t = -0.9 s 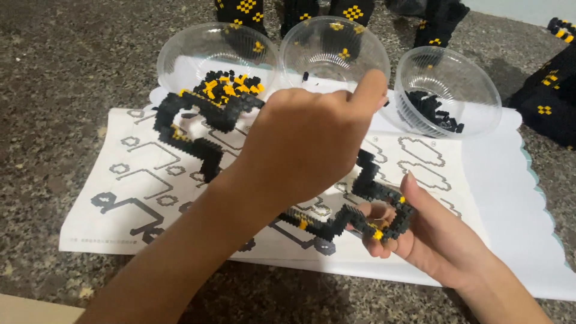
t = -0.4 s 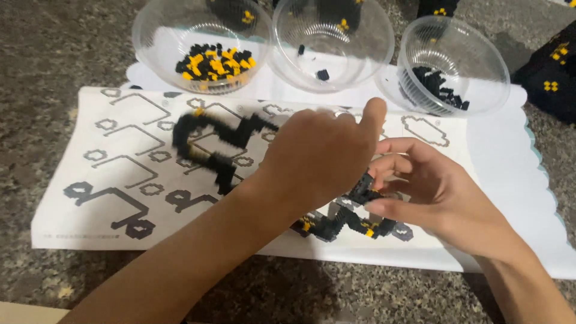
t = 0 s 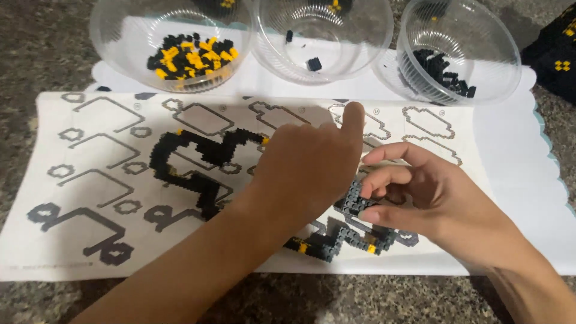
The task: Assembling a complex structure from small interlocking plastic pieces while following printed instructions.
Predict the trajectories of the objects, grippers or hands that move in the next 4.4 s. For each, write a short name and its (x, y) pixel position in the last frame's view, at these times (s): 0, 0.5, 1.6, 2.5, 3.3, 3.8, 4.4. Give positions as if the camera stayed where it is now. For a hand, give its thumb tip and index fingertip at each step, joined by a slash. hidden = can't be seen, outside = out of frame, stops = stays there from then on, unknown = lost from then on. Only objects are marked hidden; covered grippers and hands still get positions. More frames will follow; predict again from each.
black and yellow brick frame: (275, 192) (281, 193) (271, 194) (274, 194) (287, 186) (291, 189) (279, 206)
left hand: (330, 145)/(347, 107) (335, 148)/(338, 136) (335, 149)/(333, 127) (334, 148)/(335, 124) (362, 145)/(377, 148) (372, 175)/(380, 160) (359, 192)/(379, 145)
right hand: (369, 217)/(362, 168) (371, 216)/(371, 193) (367, 218)/(364, 196) (364, 216)/(361, 194) (375, 216)/(389, 178) (378, 209)/(390, 165) (373, 204)/(394, 176)

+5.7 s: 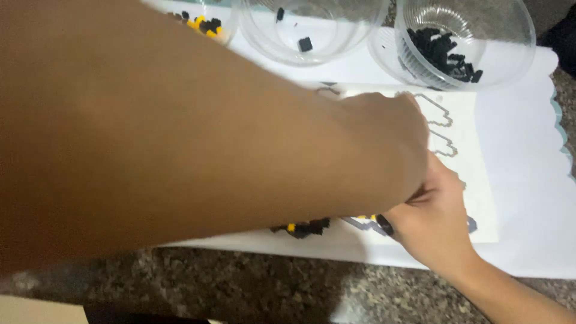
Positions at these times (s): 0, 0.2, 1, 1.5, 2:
black and yellow brick frame: (292, 193) (289, 194) (272, 196) (253, 184) (261, 193)
left hand: (341, 152)/(367, 103) (352, 173)/(376, 122) (306, 182)/(319, 172) (332, 195)/(349, 151) (330, 183)/(366, 146)
right hand: (367, 189)/(391, 189) (364, 190)/(375, 166) (365, 192)/(377, 196) (360, 194)/(373, 196) (356, 195)/(372, 198)

